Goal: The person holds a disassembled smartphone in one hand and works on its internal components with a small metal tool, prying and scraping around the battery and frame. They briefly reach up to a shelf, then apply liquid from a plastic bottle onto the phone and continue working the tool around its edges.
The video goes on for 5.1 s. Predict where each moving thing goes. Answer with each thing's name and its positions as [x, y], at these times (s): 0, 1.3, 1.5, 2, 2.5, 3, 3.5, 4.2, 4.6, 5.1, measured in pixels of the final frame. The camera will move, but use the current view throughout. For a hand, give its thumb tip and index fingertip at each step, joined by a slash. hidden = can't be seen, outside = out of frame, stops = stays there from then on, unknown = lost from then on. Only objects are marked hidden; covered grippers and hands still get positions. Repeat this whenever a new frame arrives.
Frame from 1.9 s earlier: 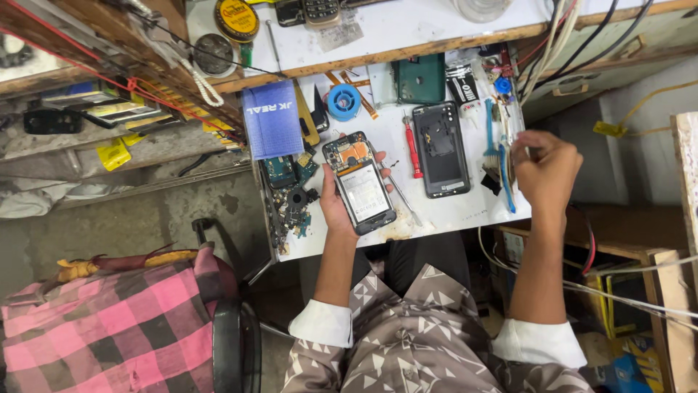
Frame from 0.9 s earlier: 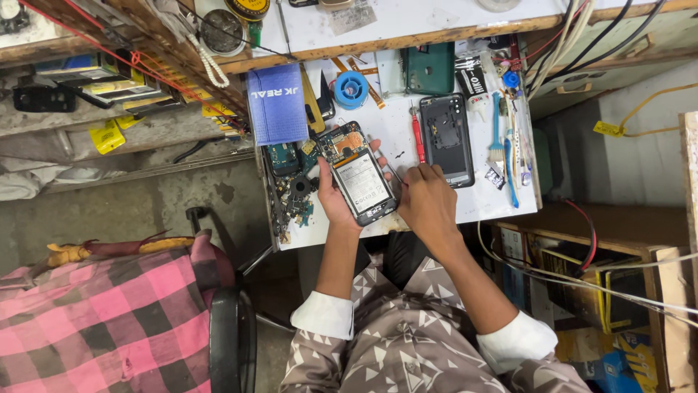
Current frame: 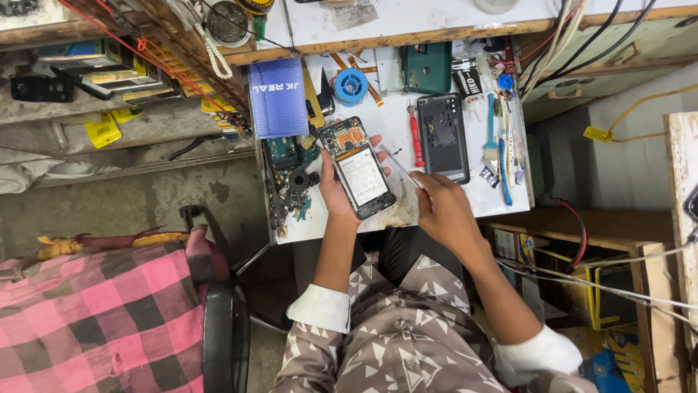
thin metal pry tool: [410, 178] [411, 230] [411, 230] [415, 224] [398, 230] [399, 235] [416, 238] [405, 229] [395, 231] [399, 229]
right hand: [421, 193]/[413, 173] [425, 250]/[413, 228] [424, 249]/[412, 228] [424, 229]/[405, 215] [406, 246]/[396, 228] [403, 246]/[394, 234] [405, 233]/[393, 223] [396, 229]/[389, 227] stops

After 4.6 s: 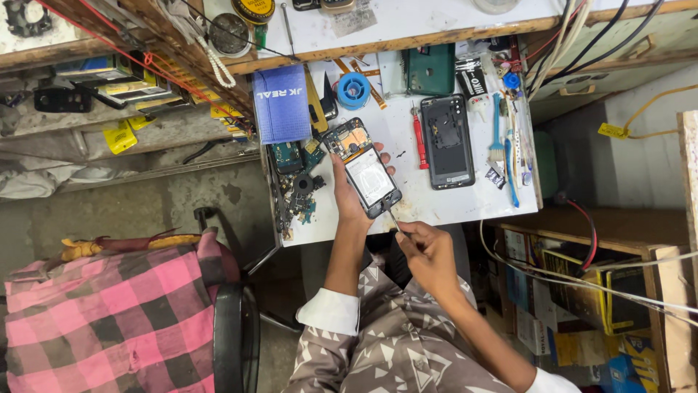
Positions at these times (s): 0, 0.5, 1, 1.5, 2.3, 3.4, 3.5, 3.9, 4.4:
thin metal pry tool: [401, 233] [405, 230] [392, 230] [394, 231] [393, 227] [390, 224] [389, 225] [397, 225] [402, 220]

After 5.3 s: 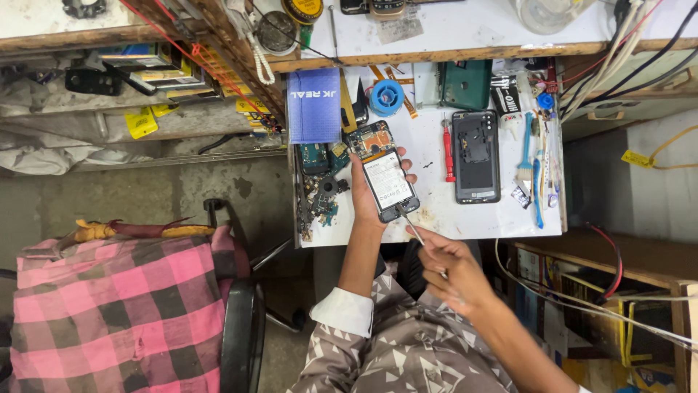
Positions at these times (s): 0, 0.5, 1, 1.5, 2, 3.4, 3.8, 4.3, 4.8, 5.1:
thin metal pry tool: [430, 252] [417, 249] [415, 244] [417, 241] [420, 249] [413, 222] [412, 226] [415, 226] [414, 230] [409, 230]
right hand: [426, 251]/[408, 231] [415, 244]/[402, 228] [410, 236]/[398, 227] [415, 237]/[400, 228] [408, 225]/[398, 236] [414, 225]/[409, 228] [407, 227]/[400, 232] [415, 232]/[414, 225] [412, 233]/[413, 229] [406, 231]/[403, 227]

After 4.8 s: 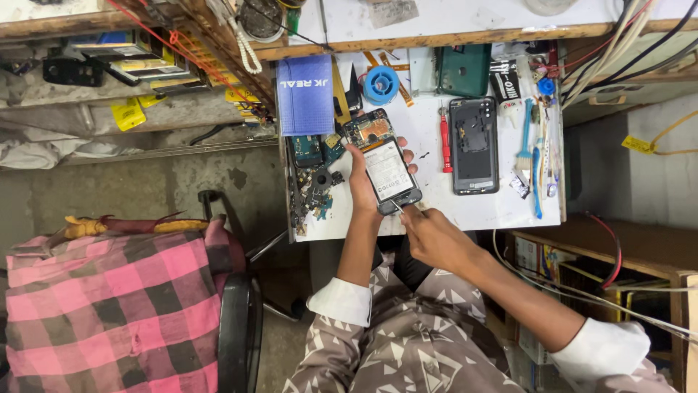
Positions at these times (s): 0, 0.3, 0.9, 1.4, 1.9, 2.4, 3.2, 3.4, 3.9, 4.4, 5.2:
opened smartphone with exposed battery: [382, 162] [380, 161] [376, 164] [378, 164] [399, 174] [402, 189] [399, 176] [396, 173] [391, 171] [394, 171] [388, 165]
thin metal pry tool: [411, 221] [406, 221] [425, 235] [427, 242] [442, 203] [448, 227] [440, 232] [439, 237] [434, 247] [432, 233] [433, 221]
left hand: [343, 142]/[387, 126] [337, 142]/[389, 128] [332, 149]/[357, 119] [334, 147]/[361, 117] [348, 148]/[404, 140] [346, 155]/[411, 147] [354, 147]/[409, 128] [357, 148]/[405, 134] [356, 149]/[401, 135] [371, 149]/[407, 138] [362, 135]/[395, 135]
right hand: [409, 223]/[410, 220] [403, 222]/[400, 218] [403, 210]/[382, 221] [413, 230]/[393, 240] [443, 221]/[446, 202] [447, 244]/[450, 222] [444, 248]/[443, 226] [448, 254]/[443, 230] [440, 260]/[432, 235] [443, 244]/[427, 228] [441, 236]/[433, 222]

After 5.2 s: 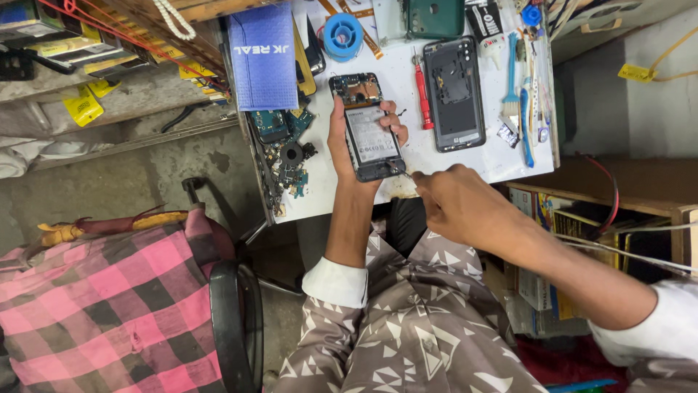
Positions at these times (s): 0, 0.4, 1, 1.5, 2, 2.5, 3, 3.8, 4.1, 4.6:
thin metal pry tool: [420, 182] [420, 180] [416, 181] [410, 186] [411, 185] [410, 187] [408, 194] [402, 197] [411, 191] [416, 188]
left hand: [334, 98]/[370, 93] [333, 92]/[369, 93] [332, 93]/[370, 98] [332, 94]/[364, 96] [334, 93]/[368, 98] [330, 98]/[364, 98] [331, 102]/[365, 104] [327, 104]/[362, 101] [327, 106]/[362, 106] [327, 106]/[364, 107]
right hand: [429, 198]/[420, 184] [433, 206]/[427, 191] [429, 209]/[415, 175] [427, 206]/[416, 194] [420, 202]/[410, 177] [415, 202]/[409, 181] [415, 215]/[410, 185] [408, 214]/[404, 190] [421, 205]/[409, 192] [421, 198]/[413, 193]

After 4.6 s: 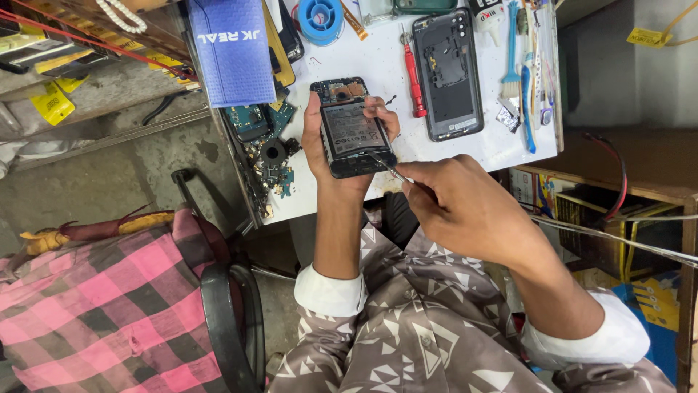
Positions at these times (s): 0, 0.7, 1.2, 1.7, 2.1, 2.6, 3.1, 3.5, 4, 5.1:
opened smartphone with exposed battery: [352, 128] [356, 120] [353, 117] [354, 116] [358, 116] [360, 114] [362, 115] [363, 115] [372, 117] [364, 124]
thin metal pry tool: [410, 182] [399, 185] [390, 182] [388, 183] [396, 180] [394, 178] [405, 175] [400, 174] [419, 174] [412, 176]
left hand: [311, 94]/[351, 94] [326, 96]/[358, 81] [325, 90]/[353, 82] [327, 89]/[357, 79] [336, 90]/[369, 82] [337, 86]/[368, 78] [339, 86]/[374, 80] [341, 84]/[375, 84] [342, 74]/[371, 90] [329, 83]/[367, 92]
right hand: [415, 194]/[407, 187] [403, 192]/[397, 188] [394, 190]/[388, 183] [390, 189]/[386, 174] [400, 190]/[391, 180] [404, 191]/[389, 174] [414, 187]/[408, 172] [416, 198]/[403, 168] [430, 185]/[425, 182] [422, 186]/[426, 186]

